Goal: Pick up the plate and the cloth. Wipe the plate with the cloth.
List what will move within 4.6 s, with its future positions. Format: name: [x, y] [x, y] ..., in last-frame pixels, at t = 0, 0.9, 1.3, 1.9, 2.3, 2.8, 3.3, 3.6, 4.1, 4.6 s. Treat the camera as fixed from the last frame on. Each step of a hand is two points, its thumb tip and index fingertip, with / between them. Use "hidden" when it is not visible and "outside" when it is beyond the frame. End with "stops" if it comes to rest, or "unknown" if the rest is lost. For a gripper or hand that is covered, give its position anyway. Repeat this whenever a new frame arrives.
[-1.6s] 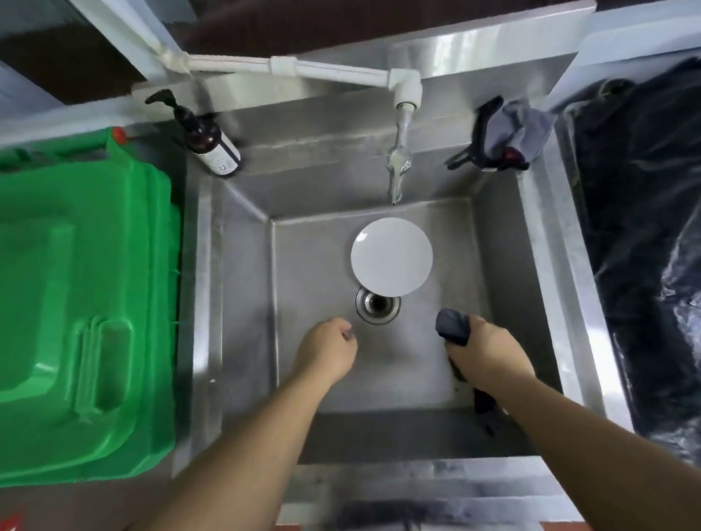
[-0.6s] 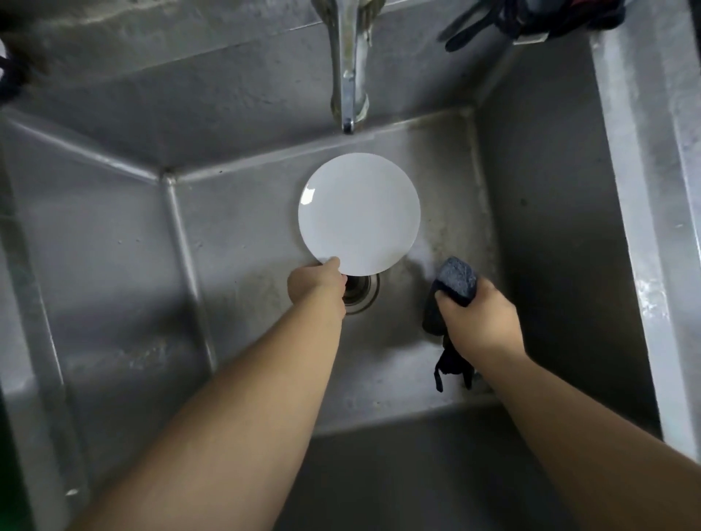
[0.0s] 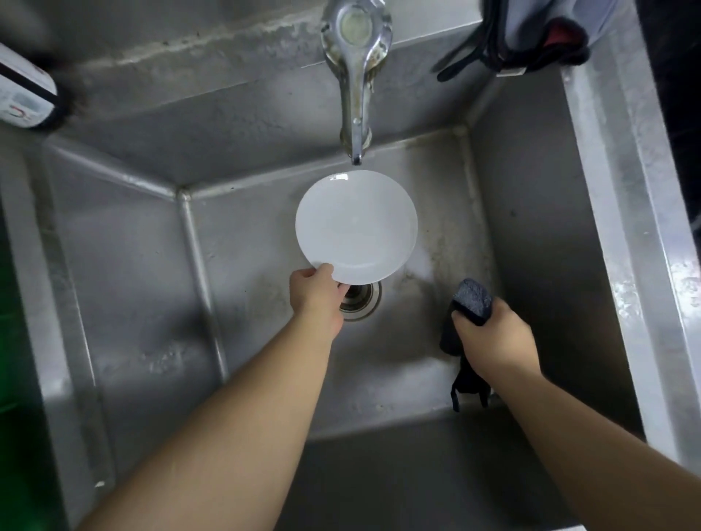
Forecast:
white round plate: [357, 227] [261, 475] hidden hidden hidden hidden hidden hidden hidden hidden
grey and dark purple cloth: [468, 321] outside hidden hidden hidden hidden hidden hidden hidden hidden
left hand: [331, 273]/[331, 269] [254, 486]/[260, 416] unknown
right hand: [461, 309]/[471, 305] [509, 475]/[500, 439] unknown

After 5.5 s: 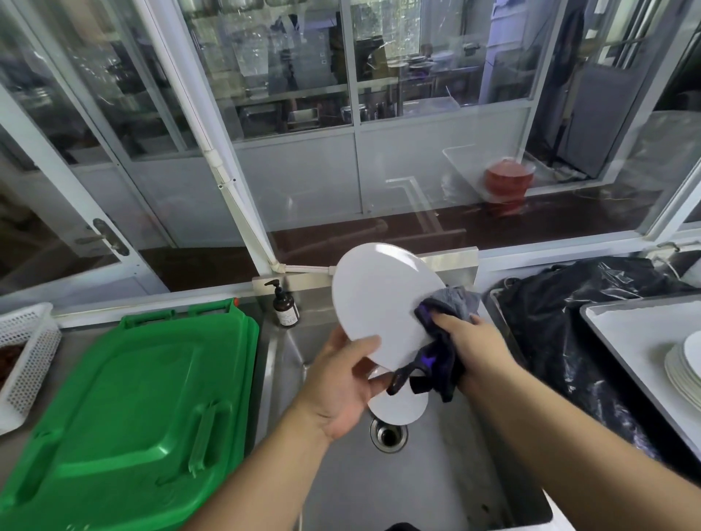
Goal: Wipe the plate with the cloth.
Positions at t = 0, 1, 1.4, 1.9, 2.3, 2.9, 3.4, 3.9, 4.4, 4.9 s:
white round plate: [392, 309] [391, 324] [394, 303] [386, 308] [387, 304] [408, 314] [385, 298] [394, 307] [392, 321] [369, 325]
grey and dark purple cloth: [440, 342] [449, 327] [439, 337] [442, 323] [425, 327] [395, 286] [394, 313] [420, 314] [449, 353] [449, 345]
left hand: [383, 342]/[382, 314] [344, 329]/[355, 309] [379, 347]/[363, 301] [363, 337]/[373, 314] [372, 336]/[378, 313] [385, 347]/[393, 327] [382, 349]/[388, 314] [389, 364]/[389, 300] [344, 318]/[333, 295] [318, 322]/[324, 311]
right hand: [428, 318]/[434, 312] [428, 307]/[433, 298] [426, 307]/[434, 308] [423, 301]/[430, 292] [412, 320]/[429, 285] [379, 314]/[355, 263] [385, 291]/[378, 272] [390, 258]/[388, 274] [424, 306]/[415, 305] [480, 281]/[421, 295]

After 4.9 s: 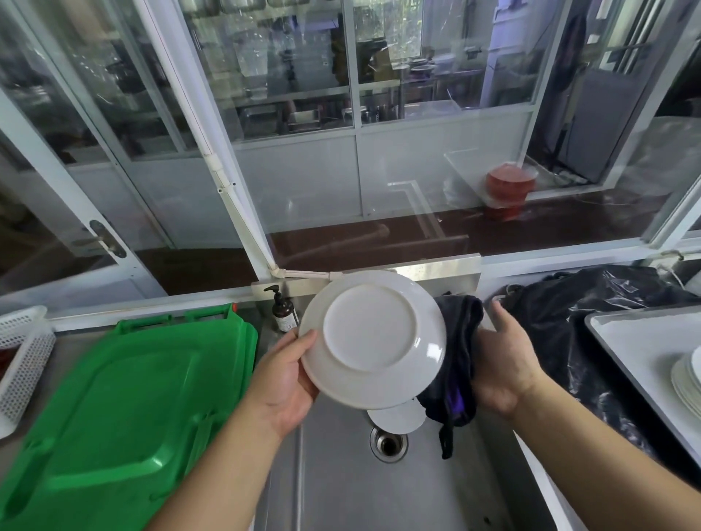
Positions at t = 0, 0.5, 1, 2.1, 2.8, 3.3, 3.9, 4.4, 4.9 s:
white round plate: [372, 338] [377, 343] [391, 337] [390, 349] [387, 353] [374, 334] [382, 344] [381, 338] [372, 316]
grey and dark purple cloth: [456, 361] [456, 358] [458, 360] [463, 352] [462, 358] [424, 371] [451, 353] [444, 360] [429, 336]
left hand: [320, 336]/[326, 323] [330, 345]/[342, 327] [362, 358]/[367, 339] [346, 342]/[356, 327] [329, 345]/[345, 334] [374, 359]/[378, 342] [336, 338]/[345, 323] [355, 356]/[360, 336] [366, 337]/[374, 317]
right hand: [488, 294]/[427, 308] [434, 314]/[416, 331] [446, 316]/[425, 326] [437, 311]/[419, 328] [435, 316]/[418, 332] [422, 329]/[397, 340] [437, 307]/[420, 319] [440, 318]/[423, 325] [428, 315]/[430, 310]

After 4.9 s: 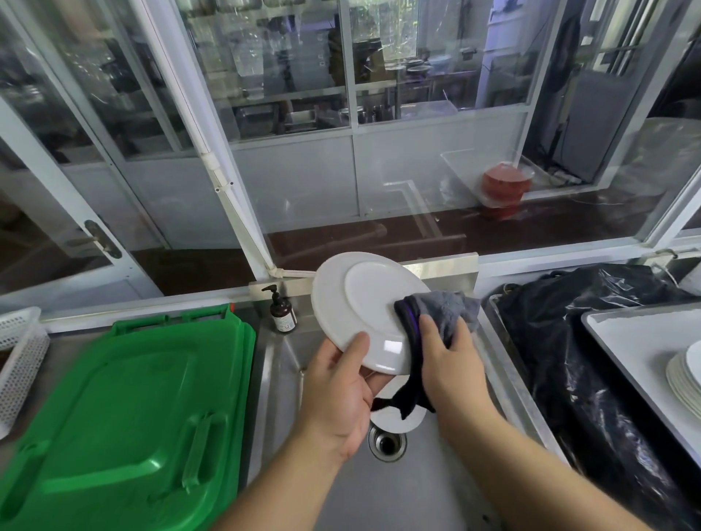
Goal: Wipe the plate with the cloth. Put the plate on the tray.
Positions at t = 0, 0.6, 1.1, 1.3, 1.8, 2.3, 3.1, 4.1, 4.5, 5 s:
white round plate: [372, 313] [408, 344] [389, 325] [392, 330] [422, 353] [390, 337] [375, 356] [560, 492] outside outside
grey and dark purple cloth: [429, 334] [392, 305] [415, 336] [399, 327] [420, 296] [437, 351] [438, 378] outside outside hidden
left hand: [367, 335]/[374, 315] [402, 361]/[412, 345] [395, 360]/[402, 356] [394, 367]/[410, 347] [426, 380]/[431, 374] [377, 386]/[404, 334] [330, 366]/[339, 356] [465, 426]/[495, 426] outside outside
right hand: [428, 312]/[430, 308] [387, 296]/[371, 266] [419, 318]/[408, 310] [398, 332]/[400, 286] [415, 262]/[407, 264] [418, 311]/[412, 314] [422, 340]/[424, 347] [659, 504]/[643, 504] outside unknown

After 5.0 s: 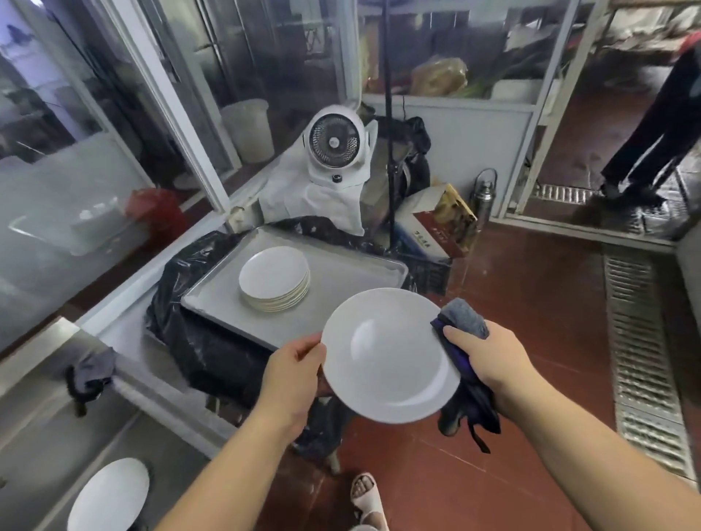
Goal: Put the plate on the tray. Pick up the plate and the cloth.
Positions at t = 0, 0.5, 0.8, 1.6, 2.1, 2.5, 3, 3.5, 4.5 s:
white round plate: [391, 355] [344, 271] [315, 256] [275, 263] [273, 269] [274, 270] [276, 269] [276, 269] hidden
grey and dark purple cloth: [466, 361] [403, 268] [365, 245] [308, 247] [308, 253] [310, 250] [326, 242] [296, 310] outside
left hand: [324, 345]/[339, 335] [296, 275]/[305, 265] [274, 265]/[277, 257] [245, 286]/[248, 270] [240, 288]/[247, 281] [246, 289]/[242, 284] [253, 309]/[248, 310] [229, 452]/[222, 450] outside
right hand: [445, 327]/[446, 329] [382, 250]/[383, 249] [344, 235]/[349, 235] [292, 245]/[298, 241] [291, 249]/[297, 248] [292, 245]/[300, 245] [308, 239]/[314, 237] [276, 314]/[280, 310] outside

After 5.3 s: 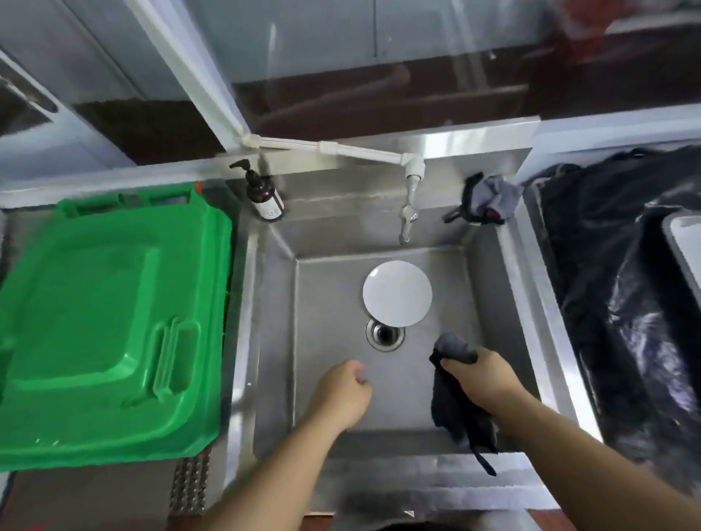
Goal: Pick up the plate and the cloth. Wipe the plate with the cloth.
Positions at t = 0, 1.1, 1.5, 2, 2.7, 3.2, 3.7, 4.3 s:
white round plate: [398, 293] [397, 290] [387, 292] [354, 308] [420, 302] [447, 290] [407, 233] [425, 279]
grey and dark purple cloth: [457, 394] [442, 355] [440, 360] [419, 351] [405, 308] [434, 202] [421, 247] [414, 154]
left hand: [361, 382]/[362, 371] [382, 312]/[381, 309] [373, 307]/[374, 300] [338, 324]/[340, 315] [396, 346]/[408, 310] [423, 347]/[433, 306] [395, 294]/[396, 238] [394, 347]/[390, 276]
right hand: [443, 361]/[451, 366] [447, 335]/[448, 338] [447, 334]/[451, 339] [433, 319]/[430, 326] [410, 330]/[392, 298] [409, 225]/[411, 169] [419, 265]/[423, 217] [409, 174]/[419, 114]

